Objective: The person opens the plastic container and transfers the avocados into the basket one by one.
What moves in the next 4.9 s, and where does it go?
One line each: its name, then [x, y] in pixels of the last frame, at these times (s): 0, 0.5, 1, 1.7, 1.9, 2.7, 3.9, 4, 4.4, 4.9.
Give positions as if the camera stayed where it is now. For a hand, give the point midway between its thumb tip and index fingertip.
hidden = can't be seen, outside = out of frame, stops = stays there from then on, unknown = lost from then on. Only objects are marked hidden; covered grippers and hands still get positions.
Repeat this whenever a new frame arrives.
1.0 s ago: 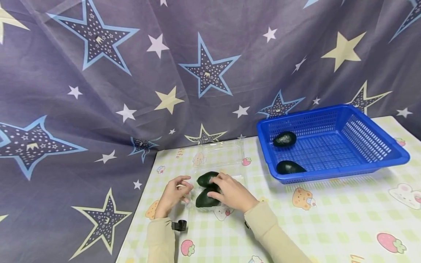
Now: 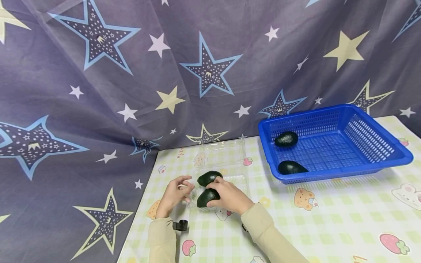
dark green avocado: [209, 197] [209, 197] [212, 190] [225, 176] [230, 172] [250, 159] [277, 148] [279, 148] [284, 146] [288, 151]
right hand: [201, 195] [201, 194] [204, 186] [217, 174] [221, 170] [241, 158] [271, 147] [272, 147] [278, 146] [282, 149]

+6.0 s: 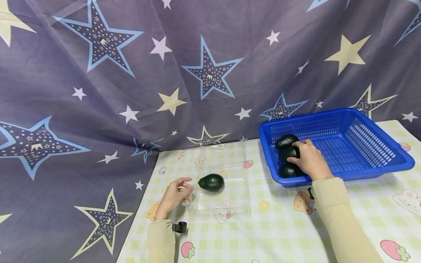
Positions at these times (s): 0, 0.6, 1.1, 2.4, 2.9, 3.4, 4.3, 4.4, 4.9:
right hand: [284, 151] [283, 153] [271, 147] [228, 163] [212, 178] [205, 179] [203, 185] stops

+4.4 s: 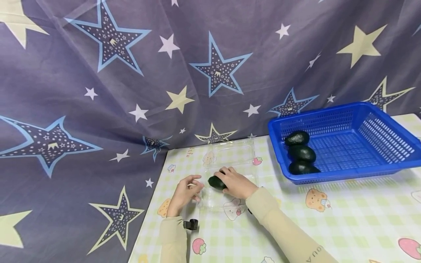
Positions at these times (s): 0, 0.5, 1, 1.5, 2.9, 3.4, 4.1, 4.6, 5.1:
dark green avocado: [220, 181] [221, 181] [228, 174] [245, 164] [287, 149] [301, 154] [312, 155] [314, 155] [317, 156]
right hand: [213, 182] [213, 181] [221, 174] [238, 163] [279, 149] [294, 153] [304, 154] [307, 155] [309, 155]

